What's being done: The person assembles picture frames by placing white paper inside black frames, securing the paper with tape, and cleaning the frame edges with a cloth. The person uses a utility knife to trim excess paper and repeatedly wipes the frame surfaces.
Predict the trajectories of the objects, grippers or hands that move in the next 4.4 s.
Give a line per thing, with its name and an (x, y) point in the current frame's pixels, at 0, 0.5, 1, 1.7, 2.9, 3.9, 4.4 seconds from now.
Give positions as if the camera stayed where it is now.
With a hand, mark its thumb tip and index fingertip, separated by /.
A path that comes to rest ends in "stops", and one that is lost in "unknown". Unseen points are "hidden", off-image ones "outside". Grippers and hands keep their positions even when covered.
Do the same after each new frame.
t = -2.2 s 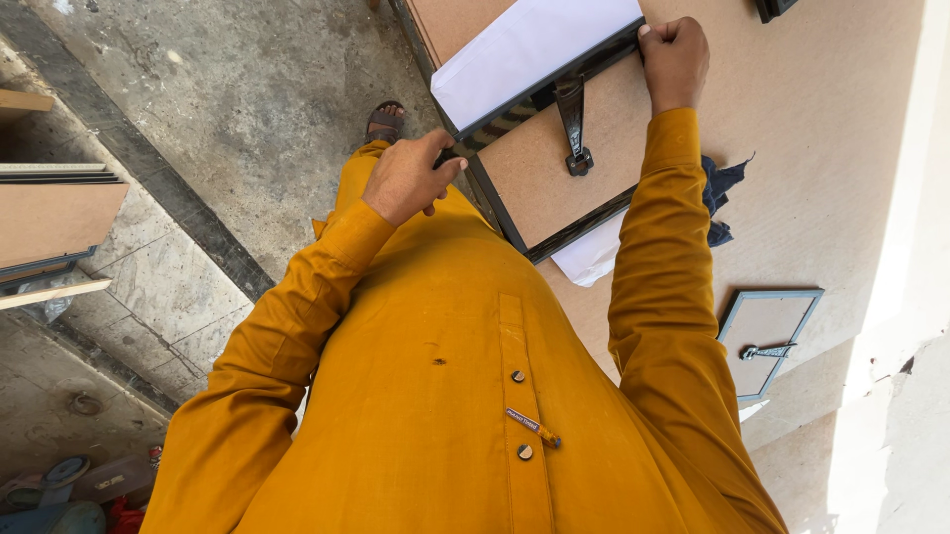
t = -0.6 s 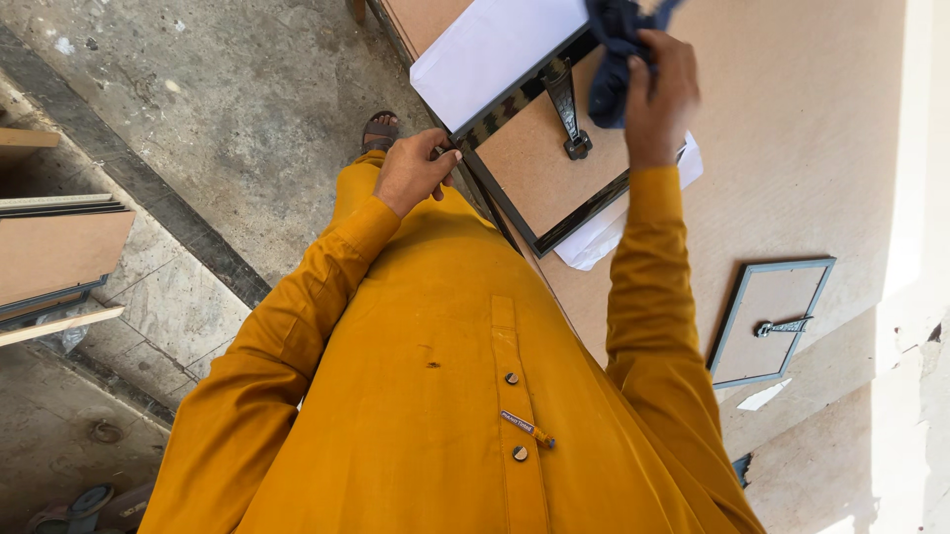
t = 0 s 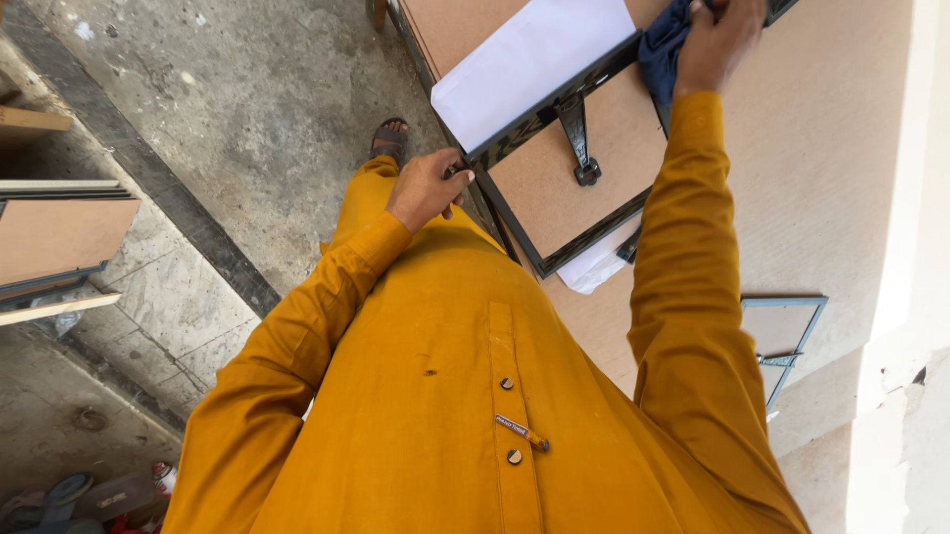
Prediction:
dark blue cloth: (663, 52) (553, 35) (521, 72) (477, 114) (708, 237) stops
utility knife: (631, 245) (631, 245) (631, 245) (631, 245) (674, 216) (537, 200) (682, 132)
roll of black tape: (451, 169) (455, 167) (452, 171) hidden (447, 155) (446, 155) (443, 197)
left hand: (469, 174)/(463, 178) (471, 176)/(465, 175) (464, 175)/(465, 175) (474, 175)/(473, 180) (463, 150)/(463, 146) (463, 153)/(463, 153) (453, 184)/(454, 176)
right hand: (692, 2)/outside (514, 85)/(556, 69) (454, 157)/(509, 102) (456, 199)/(488, 139) (636, 231)/(670, 209) (524, 213)/(539, 197) (659, 133)/(660, 129)

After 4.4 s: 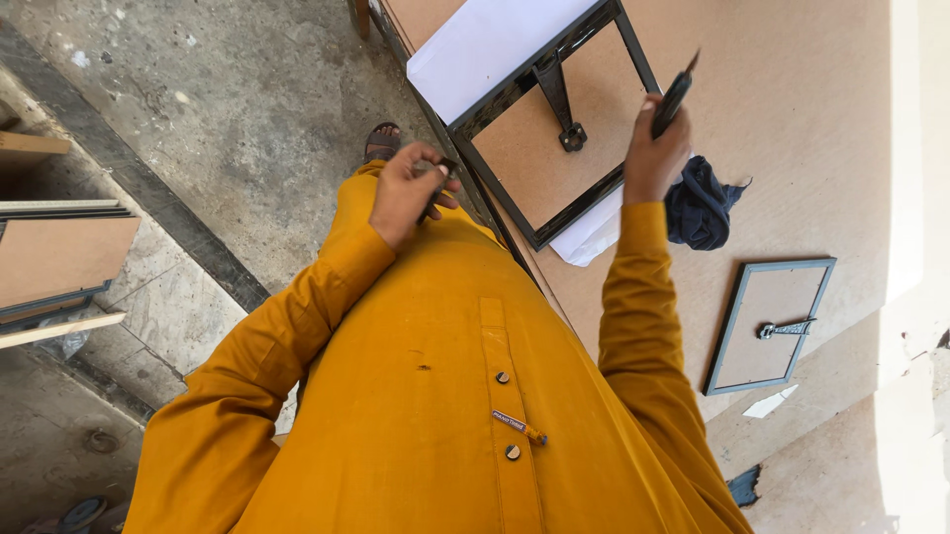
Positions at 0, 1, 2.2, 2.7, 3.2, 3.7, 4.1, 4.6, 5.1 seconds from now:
dark blue cloth: (701, 205) (701, 205) (701, 205) (701, 205) (701, 205) (701, 205) (703, 201) (457, 109) (634, 4)
utility knife: (672, 99) (640, 231) (607, 17) (605, 20) (610, 24) (727, 224) (720, 243) (707, 275) (707, 275)
roll of black tape: (433, 181) (521, 41) (432, 170) (436, 175) (433, 167) (429, 140) (430, 128) (420, 151) (428, 139)
left hand: (443, 166)/(444, 159) (532, 38)/(524, 32) (453, 179)/(442, 156) (454, 187)/(445, 163) (453, 175)/(443, 161) (456, 142)/(444, 145) (459, 140)/(447, 141) (441, 151)/(446, 139) (451, 141)/(440, 143)
right hand: (649, 102)/(650, 98) (615, 235)/(616, 238) (587, 47)/(605, 59) (589, 49)/(612, 56) (593, 51)/(634, 29) (712, 222)/(737, 230) (700, 222)/(720, 204) (462, 140)/(464, 127) (645, 25)/(666, 11)

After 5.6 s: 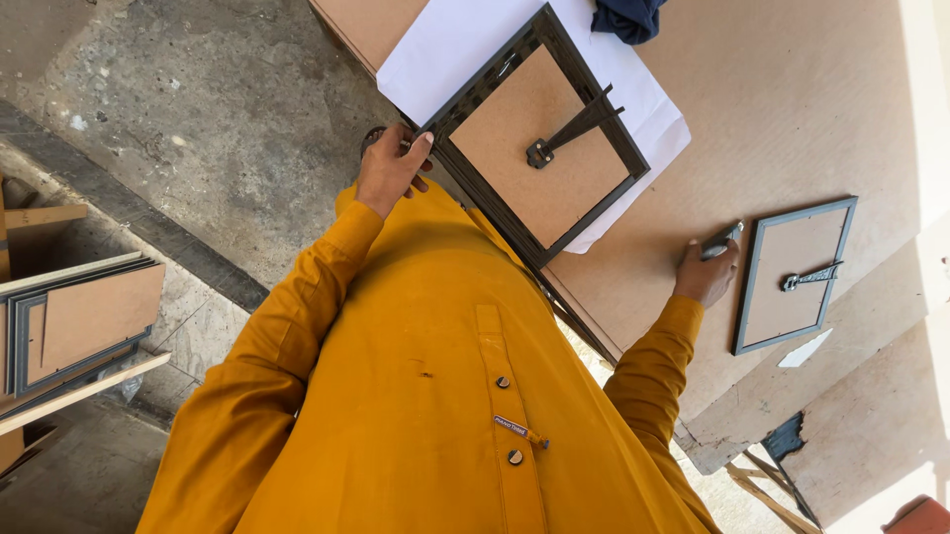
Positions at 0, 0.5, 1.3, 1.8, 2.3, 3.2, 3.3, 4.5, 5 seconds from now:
black picture frame with stand: (534, 136) (534, 136) (534, 136) (534, 113) (529, 102) stops
dark blue cloth: (628, 18) (628, 18) (628, 18) (628, 18) hidden hidden hidden hidden (506, 195)
utility knife: (721, 240) (457, 175) (463, 192) (505, 118) (523, 185) (644, 127) (650, 126) (742, 173) (742, 173)
roll of black tape: (398, 145) (398, 145) (396, 146) (383, 149) (458, 198) (453, 225) (453, 226) (461, 222) (455, 216)
left hand: (427, 137)/(420, 143) (418, 139)/(416, 139) (415, 137)/(415, 140) (397, 140)/(399, 138) (480, 200)/(479, 192) (474, 232)/(463, 224) (474, 232)/(463, 225) (489, 222)/(466, 223) (480, 221)/(465, 221)
right hand: (698, 242)/(736, 241) (476, 191)/(473, 150) (474, 220)/(485, 177) (483, 138)/(511, 121) (487, 190)/(497, 191) (612, 131)/(640, 132) (614, 130)/(646, 129) (654, 38)/(695, 22) (500, 226)/(502, 211)

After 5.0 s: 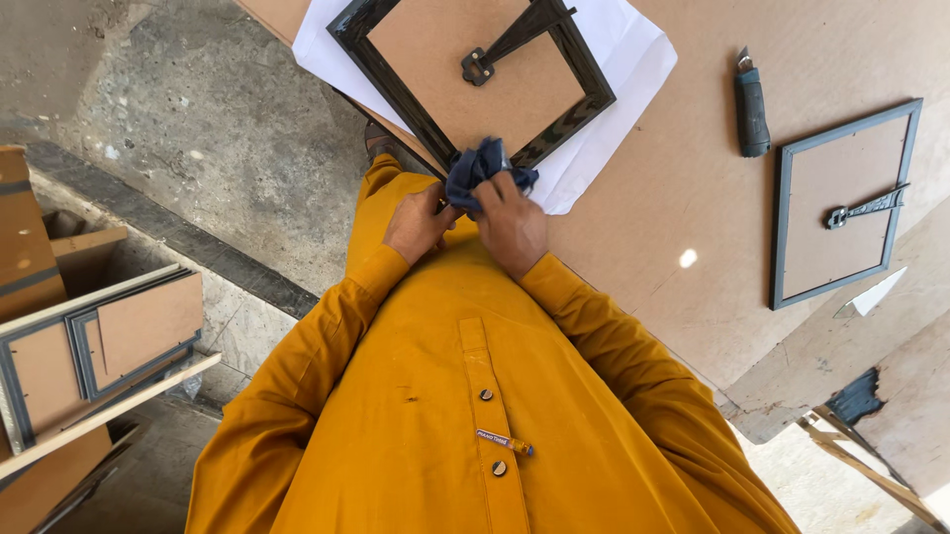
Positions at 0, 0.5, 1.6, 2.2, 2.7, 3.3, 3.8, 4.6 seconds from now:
black picture frame with stand: (473, 62) (473, 62) (473, 62) (473, 62) (473, 62) (473, 62) (484, 58) (503, 56)
dark blue cloth: (484, 175) (738, 98) (500, 254) (487, 253) (476, 204) (660, 245) (710, 276) (710, 276)
utility knife: (751, 107) hidden (475, 204) (486, 172) (496, 142) (706, 214) (739, 277) (739, 277)
roll of black tape: (441, 205) (444, 200) (440, 192) (443, 194) (432, 202) (370, 103) outside outside
left hand: (465, 206)/(454, 209) (470, 200)/(453, 204) (463, 189)/(450, 198) (465, 187)/(452, 195) (460, 196)/(455, 199) (381, 108)/(376, 87) outside outside
right hand: (490, 209)/(488, 192) (736, 105)/(759, 105) (511, 222)/(484, 225) (501, 221)/(483, 230) (503, 177)/(489, 167) (673, 221)/(706, 220) (546, 126)/(579, 115) (643, 137)/(574, 120)

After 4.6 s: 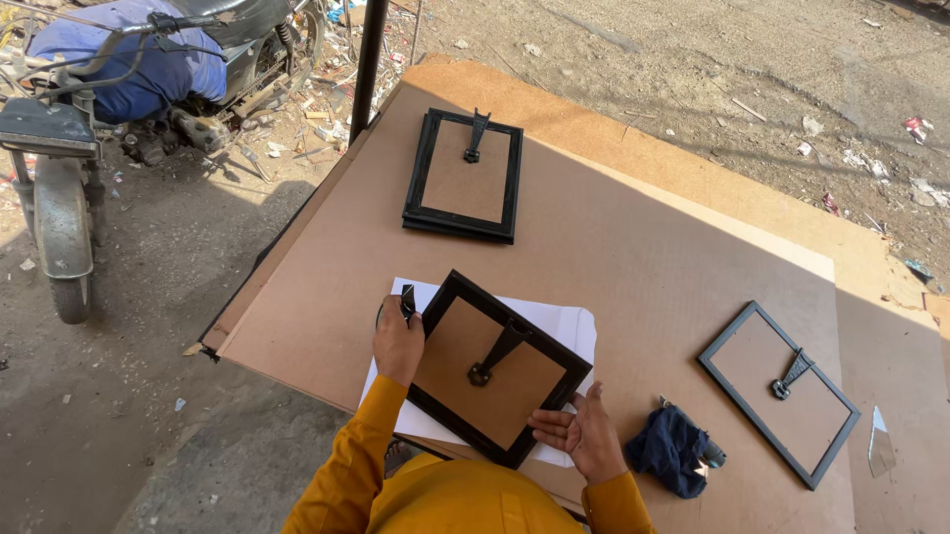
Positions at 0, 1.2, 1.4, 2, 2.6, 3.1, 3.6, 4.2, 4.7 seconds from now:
black picture frame with stand: (490, 368) (629, 227) (620, 223) (642, 274) stops
dark grey picture frame with stand: (778, 393) (778, 393) (778, 393) (778, 393) (724, 415) (700, 404) (735, 355) (454, 392) (478, 399)
roll of black tape: (396, 311) (463, 354) (460, 357) (451, 377) (475, 454) (426, 467) (451, 466) (440, 485) (431, 502)
left hand: (417, 315)/(400, 301) (476, 381)/(487, 369) (476, 387)/(490, 375) (480, 410)/(468, 384) (495, 492)/(493, 466) (442, 499)/(449, 473) (464, 492)/(475, 477) (490, 496)/(503, 484) (448, 515)/(456, 485)
right hand: (599, 382)/(554, 391) (642, 295)/(646, 291) (607, 268)/(612, 252) (658, 344)/(662, 328) (771, 459)/(808, 479) (760, 434)/(777, 455) (798, 391)/(798, 387) (517, 380)/(513, 376) (544, 396)/(558, 397)

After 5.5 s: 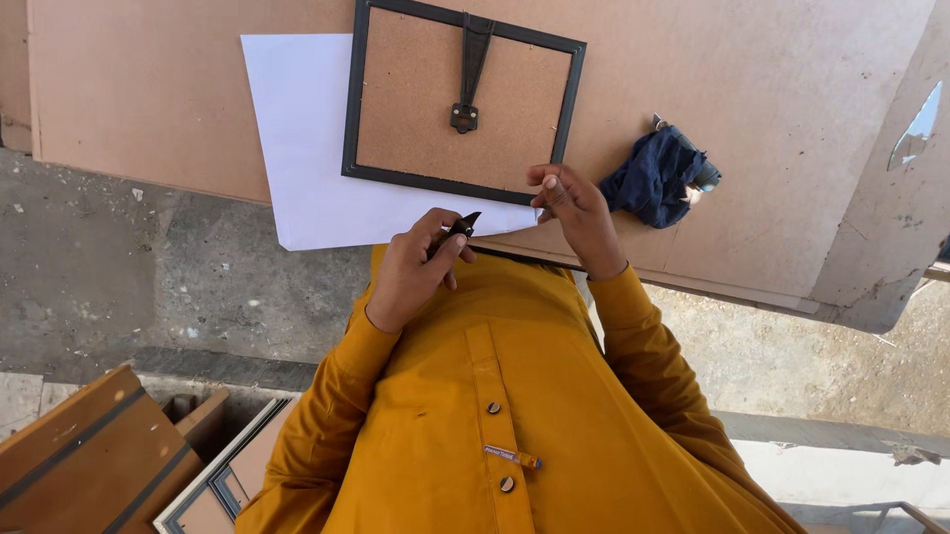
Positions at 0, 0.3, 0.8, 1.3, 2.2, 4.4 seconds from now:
dark blue cloth: (655, 178) (655, 178) (655, 178) (655, 178) (655, 178) (548, 30)
roll of black tape: (447, 239) (451, 244) (450, 240) (435, 243) (455, 260) (466, 268)
left hand: (461, 237)/(466, 230) (467, 242)/(472, 232) (465, 243)/(463, 227) (455, 240)/(444, 219) (468, 208)/(456, 221) (478, 219)/(459, 229)
right hand: (544, 180)/(526, 179) (490, 234)/(480, 205) (479, 208)/(477, 173) (517, 35)/(525, 35) (513, 11)/(527, 6) outside

